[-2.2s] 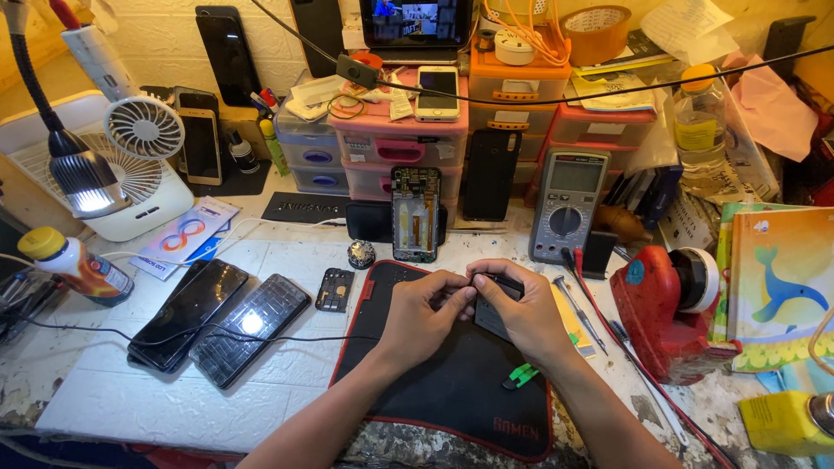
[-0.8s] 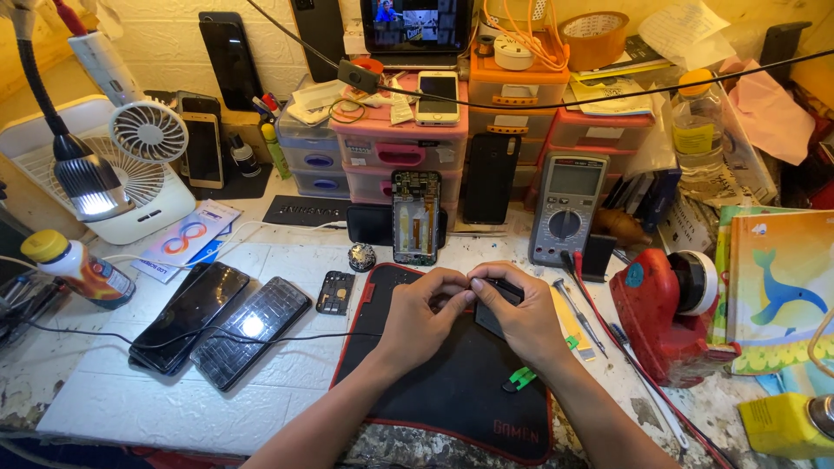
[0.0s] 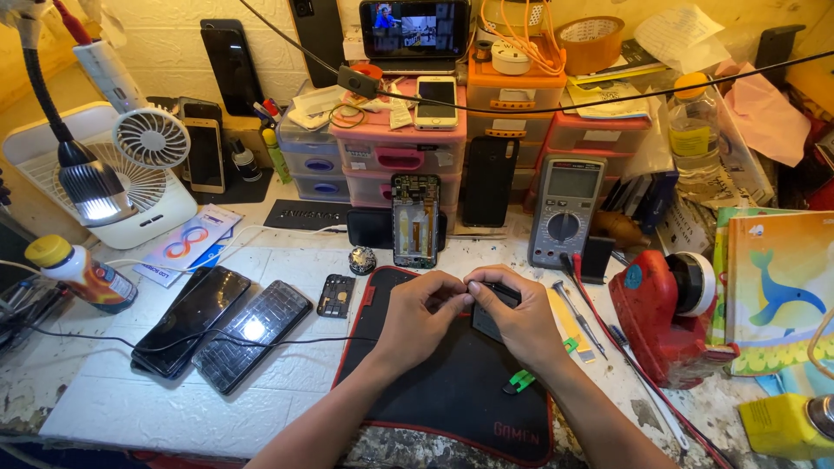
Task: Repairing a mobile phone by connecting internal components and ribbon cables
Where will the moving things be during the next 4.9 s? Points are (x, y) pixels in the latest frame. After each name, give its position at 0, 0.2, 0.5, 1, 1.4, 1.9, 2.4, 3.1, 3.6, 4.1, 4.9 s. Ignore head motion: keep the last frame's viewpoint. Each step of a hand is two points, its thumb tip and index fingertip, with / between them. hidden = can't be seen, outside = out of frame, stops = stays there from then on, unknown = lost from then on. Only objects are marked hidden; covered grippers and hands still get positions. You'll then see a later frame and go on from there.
phone battery with white label: (491, 317) (491, 318) (491, 318) (487, 321) (481, 356) (469, 381) (469, 380) (407, 359) stops
thin black cable with red and black probes: (341, 339) (340, 339) (340, 338) (341, 341) (319, 343) (314, 337) (310, 334) (293, 340) (297, 340) (318, 328) (291, 356)
left hand: (468, 298)/(469, 293) (467, 297)/(470, 293) (468, 296)/(470, 291) (457, 284)/(460, 280) (428, 265)/(434, 263) (419, 258)/(430, 258) (412, 270)/(421, 271) (386, 266)/(395, 266) (395, 266)/(408, 266) (425, 271)/(427, 276) (415, 335)/(415, 332)
right hand: (470, 279)/(467, 278) (466, 283)/(466, 279) (470, 280)/(468, 274) (475, 288)/(475, 256) (462, 328)/(464, 305) (464, 343)/(463, 321) (492, 409)/(443, 332) (397, 392)/(418, 341) (441, 307)/(432, 286) (467, 286)/(460, 265) (469, 344)/(462, 333)

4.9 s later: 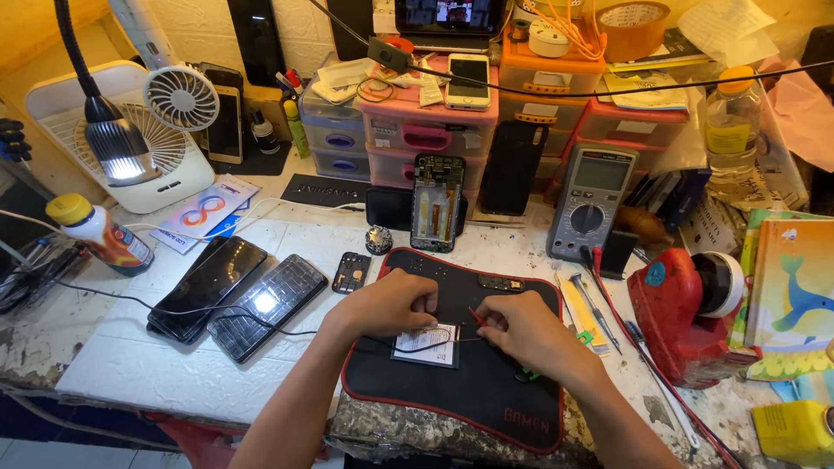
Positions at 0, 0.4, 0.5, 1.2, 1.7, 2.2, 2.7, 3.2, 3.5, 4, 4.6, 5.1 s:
thin black cable with red and black probes: (306, 332) (307, 332) (307, 331) (323, 327) (325, 326) (320, 330) (335, 327) (340, 318) (341, 316) stops
left hand: (431, 320)/(430, 316) (435, 316)/(433, 317) (436, 318)/(434, 319) (450, 318)/(452, 315) (449, 318)/(451, 317) (448, 324)/(445, 323) (457, 294)/(466, 294) (463, 297)/(469, 292) (461, 290)/(465, 289) (461, 288)/(465, 291) (461, 282)/(466, 280) (461, 292)/(468, 291)
right hand: (484, 332)/(477, 321) (486, 333)/(479, 331) (486, 334)/(480, 333) (489, 338)/(485, 334) (488, 327)/(485, 328) (486, 322)/(485, 323) (474, 306)/(471, 298) (478, 298)/(475, 290) stops

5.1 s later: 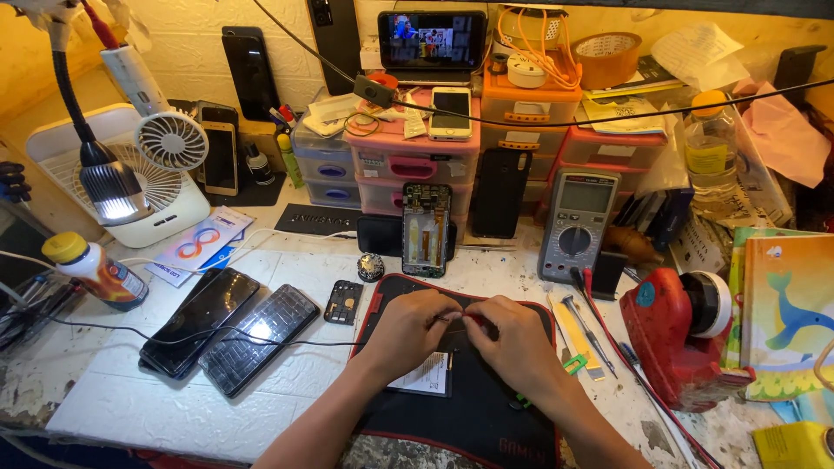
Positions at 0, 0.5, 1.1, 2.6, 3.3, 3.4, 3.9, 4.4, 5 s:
thin black cable with red and black probes: (339, 344) (331, 341) (315, 349) (325, 346) (323, 353) stops
left hand: (452, 316)/(459, 315) (452, 316)/(456, 303) (445, 348)/(452, 337) (444, 343)/(444, 341) stops
right hand: (466, 323)/(462, 314) (473, 323)/(466, 321) (481, 348)/(478, 350) stops

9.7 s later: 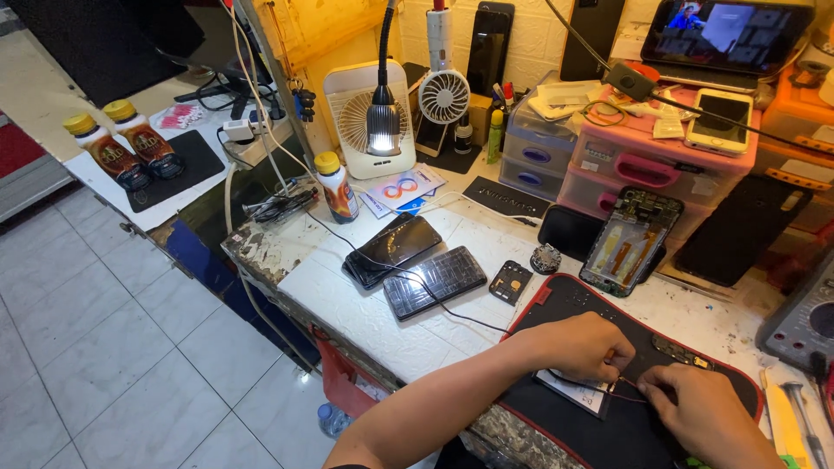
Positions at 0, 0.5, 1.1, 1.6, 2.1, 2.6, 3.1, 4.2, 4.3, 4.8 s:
phone battery with white label: (575, 390) (575, 390) (572, 383) (575, 375) (581, 376) (581, 385) (583, 388) (616, 417) (623, 423) (626, 367)
thin black cable with red and black probes: (477, 322) (472, 322) (453, 317) (444, 313) (442, 310) (445, 311) (449, 314) (457, 323) (461, 329) (469, 324)
left hand: (610, 372)/(606, 373) (608, 363)/(606, 367) (583, 359)/(577, 361) (575, 361)/(568, 363) (576, 371)/(572, 375) (578, 379)/(577, 383) (581, 381)/(578, 382) (604, 414)/(601, 414) (610, 426)/(607, 425) (628, 421)/(626, 421)
right hand: (643, 389)/(641, 390) (648, 381)/(640, 382) (582, 422)/(578, 425) (596, 391)/(590, 394) (616, 373)/(604, 374) (623, 373)/(611, 378) (630, 374)/(622, 385) (630, 362)/(622, 365) (626, 361)/(619, 362) (625, 344)/(618, 345)

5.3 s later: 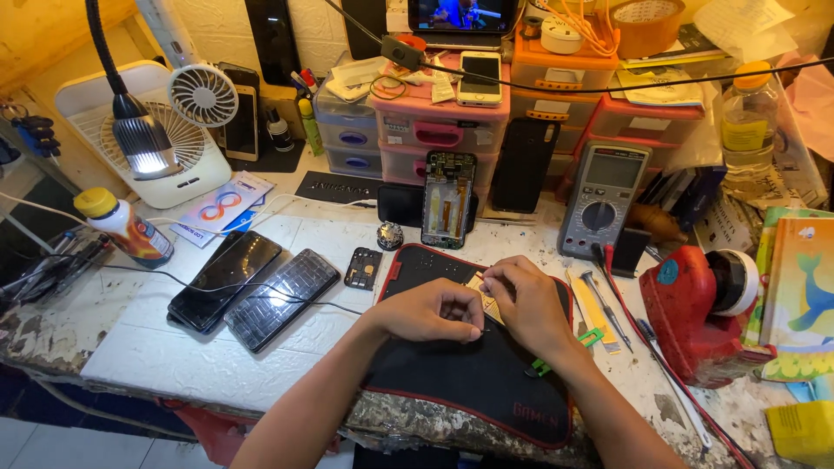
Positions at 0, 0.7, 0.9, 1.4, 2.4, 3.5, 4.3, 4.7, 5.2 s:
thin black cable with red and black probes: (339, 307) (332, 314) (326, 311) (328, 306) (321, 317) (321, 321) (316, 326) stops
left hand: (482, 332)/(478, 332) (473, 303)/(467, 304) (471, 310)/(465, 313) (470, 316)/(464, 318) (454, 296)/(451, 298) (448, 324)/(446, 325) (447, 315)/(445, 319) stops
right hand: (487, 279)/(485, 280) (480, 297)/(483, 299) (480, 302)/(484, 304) (488, 310)/(495, 314) (476, 306)/(474, 303) (483, 324)/(483, 328) (473, 327)/(475, 330) stops

